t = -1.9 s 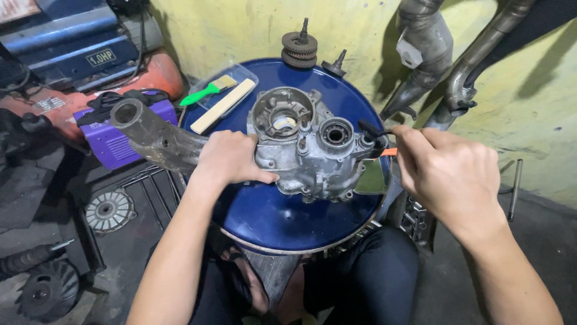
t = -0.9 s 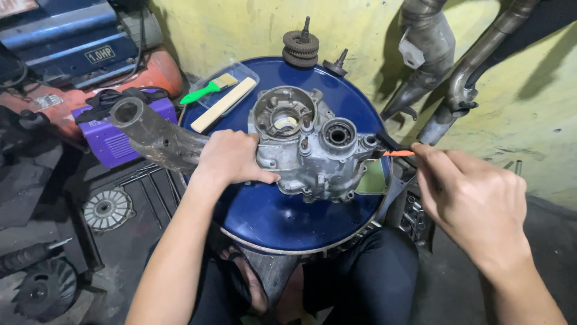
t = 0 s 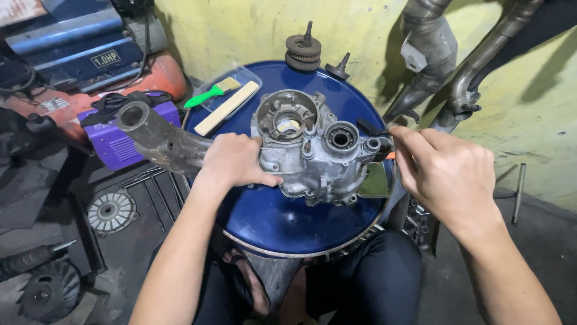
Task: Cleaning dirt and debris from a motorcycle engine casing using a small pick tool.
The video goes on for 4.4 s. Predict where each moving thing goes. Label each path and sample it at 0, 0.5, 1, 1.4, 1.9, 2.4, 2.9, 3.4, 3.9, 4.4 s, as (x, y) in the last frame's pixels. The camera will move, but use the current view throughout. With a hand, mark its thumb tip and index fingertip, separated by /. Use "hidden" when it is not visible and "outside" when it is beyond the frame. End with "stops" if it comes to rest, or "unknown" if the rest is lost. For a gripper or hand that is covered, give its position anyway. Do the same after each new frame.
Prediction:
small black cleaning brush: (382, 132) (399, 148) (390, 140) (377, 134) (389, 139) (409, 153) (382, 134) (397, 162) (388, 145) (390, 141)
right hand: (400, 136)/(395, 133) (416, 161)/(414, 153) (406, 142)/(406, 145) (392, 138)/(395, 136) (404, 145)/(408, 143) (421, 160)/(423, 158) (397, 138)/(398, 134) (416, 168)/(418, 165) (409, 145)/(404, 148) (405, 146)/(405, 143)

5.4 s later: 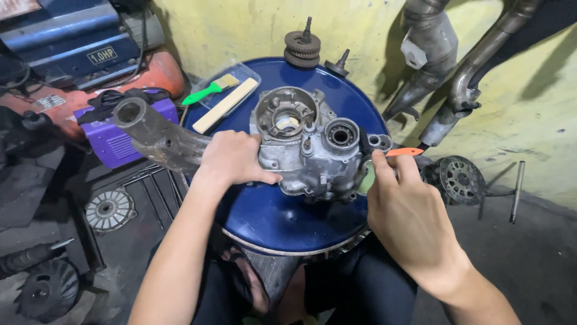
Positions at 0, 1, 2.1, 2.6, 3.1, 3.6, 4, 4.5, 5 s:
small black cleaning brush: (368, 152) (369, 157) (365, 143) (367, 151) (365, 146) (365, 152) (369, 166) (369, 155) (364, 174)
right hand: (378, 182)/(377, 150) (380, 186)/(377, 161) (377, 162)/(370, 144) (377, 185)/(374, 151) (376, 171)/(373, 141) (373, 178)/(374, 151) (379, 198)/(377, 170) (378, 182)/(379, 156) (372, 205)/(371, 180)

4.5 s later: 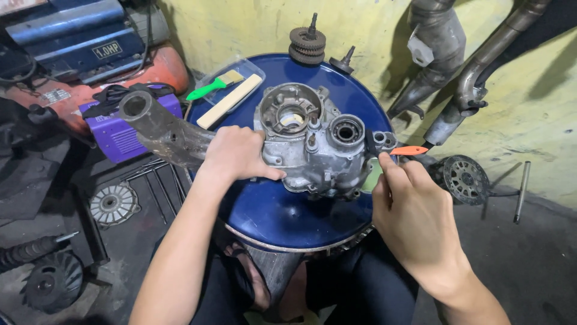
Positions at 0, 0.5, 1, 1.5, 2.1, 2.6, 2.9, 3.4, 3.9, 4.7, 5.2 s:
small black cleaning brush: (374, 152) (369, 171) (373, 157) (365, 178) (373, 160) (369, 175) (374, 166) (369, 133) (368, 133) (369, 149) (370, 150)
right hand: (383, 179)/(384, 153) (377, 202)/(376, 177) (378, 183)/(382, 160) (369, 208)/(371, 183) (376, 186)/(381, 164) (370, 203)/(373, 181) (378, 192)/(381, 172) (377, 159)/(378, 136) (370, 170)/(374, 139) (372, 180)/(377, 153) (375, 179)/(378, 152)

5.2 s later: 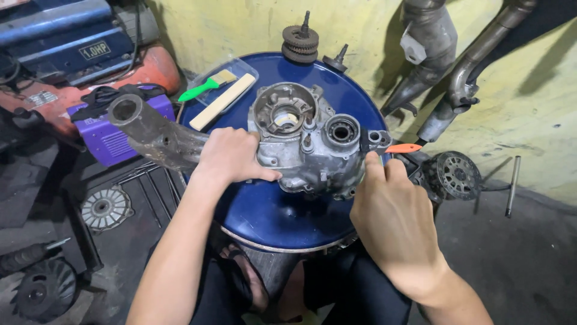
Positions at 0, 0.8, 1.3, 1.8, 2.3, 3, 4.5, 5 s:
small black cleaning brush: (365, 150) (375, 167) (364, 161) (364, 146) (364, 144) (365, 138) (421, 140) (405, 153)
right hand: (371, 179)/(373, 152) (387, 166)/(360, 158) (359, 178)/(356, 167) (355, 179)/(349, 164) (361, 180)/(353, 161) (372, 171)/(358, 149) (397, 122)/(392, 132) (404, 123)/(383, 151)

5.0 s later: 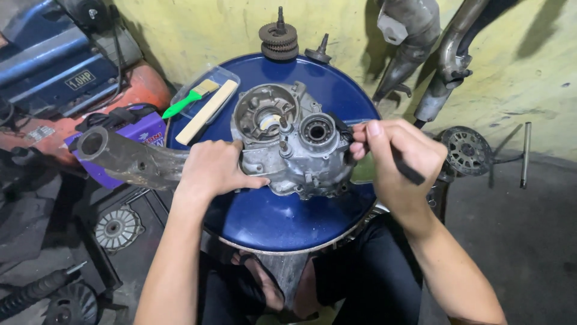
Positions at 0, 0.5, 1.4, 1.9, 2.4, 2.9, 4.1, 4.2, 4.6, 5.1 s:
small black cleaning brush: (374, 148) (363, 176) (358, 176) (360, 176) (350, 158) (354, 166) (353, 167) (350, 159) (347, 146) (357, 178)
right hand: (368, 117)/(353, 148) (388, 155)/(350, 155) (379, 158)/(347, 165) (390, 158)/(357, 164) (368, 132)/(339, 146) (372, 141)/(343, 151) (373, 148)/(343, 155) (369, 137)/(339, 146) (366, 120)/(339, 132) (378, 164)/(349, 168)

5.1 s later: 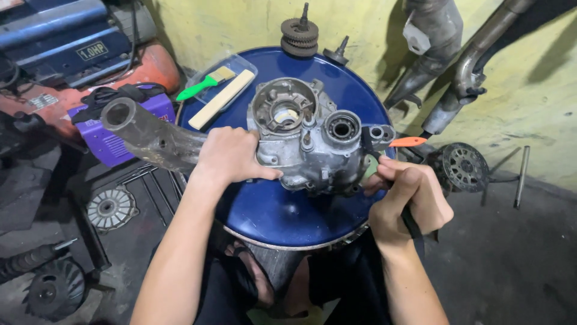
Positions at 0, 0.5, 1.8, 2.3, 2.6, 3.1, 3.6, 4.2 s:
small black cleaning brush: (387, 179) (383, 177) (397, 174) (395, 175) (393, 154) (397, 148) (402, 165) (399, 178)
right hand: (413, 166)/(377, 168) (406, 165)/(375, 162) (390, 168)/(390, 164) (388, 170)/(388, 163) (390, 148)/(391, 143) (390, 138)/(390, 137) (394, 159)/(394, 155) (391, 170)/(391, 168)

